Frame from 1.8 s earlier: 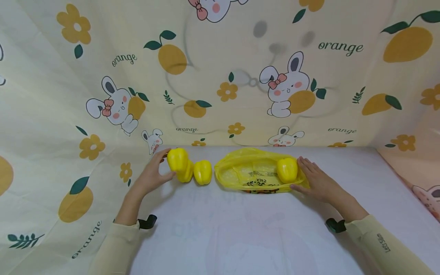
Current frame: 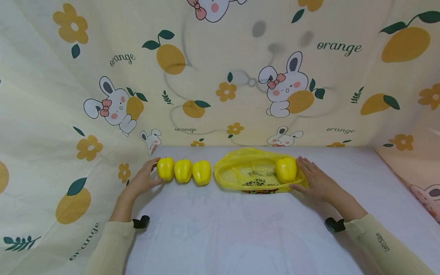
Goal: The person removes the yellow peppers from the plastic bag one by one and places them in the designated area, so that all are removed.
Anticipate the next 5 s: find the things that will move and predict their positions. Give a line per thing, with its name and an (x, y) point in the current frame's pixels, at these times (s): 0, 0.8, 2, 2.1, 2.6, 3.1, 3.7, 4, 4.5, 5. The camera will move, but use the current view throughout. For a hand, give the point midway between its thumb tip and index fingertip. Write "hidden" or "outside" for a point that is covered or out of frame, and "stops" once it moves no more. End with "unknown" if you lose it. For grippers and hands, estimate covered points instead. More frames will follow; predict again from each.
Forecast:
left hand: (166, 169) (168, 170) (177, 164) (181, 163) (200, 162) (217, 160) (237, 162) (246, 163) (255, 164) (266, 167)

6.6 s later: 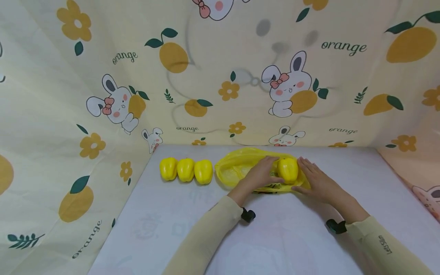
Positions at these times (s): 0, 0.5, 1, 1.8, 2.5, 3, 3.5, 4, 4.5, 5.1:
yellow bell pepper: (288, 170) (288, 170) (287, 169) (282, 168) (272, 164) (259, 161) (244, 159) (230, 159) (214, 158) (195, 156)
left hand: (286, 169) (288, 169) (288, 170) (282, 168) (271, 166) (258, 162) (244, 160) (230, 161) (214, 159) (195, 158)

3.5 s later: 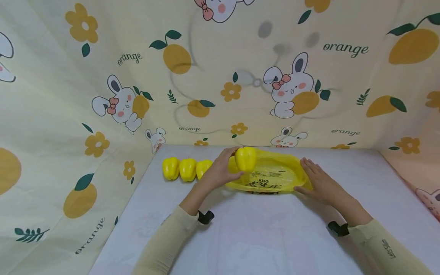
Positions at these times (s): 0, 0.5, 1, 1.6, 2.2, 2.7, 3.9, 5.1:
yellow bell pepper: (245, 159) (232, 159) (216, 158) (197, 156) (176, 156) (165, 157) (150, 163) (153, 169)
left hand: (246, 160) (232, 161) (215, 159) (197, 158) (176, 158) (165, 158) (150, 165) (153, 169)

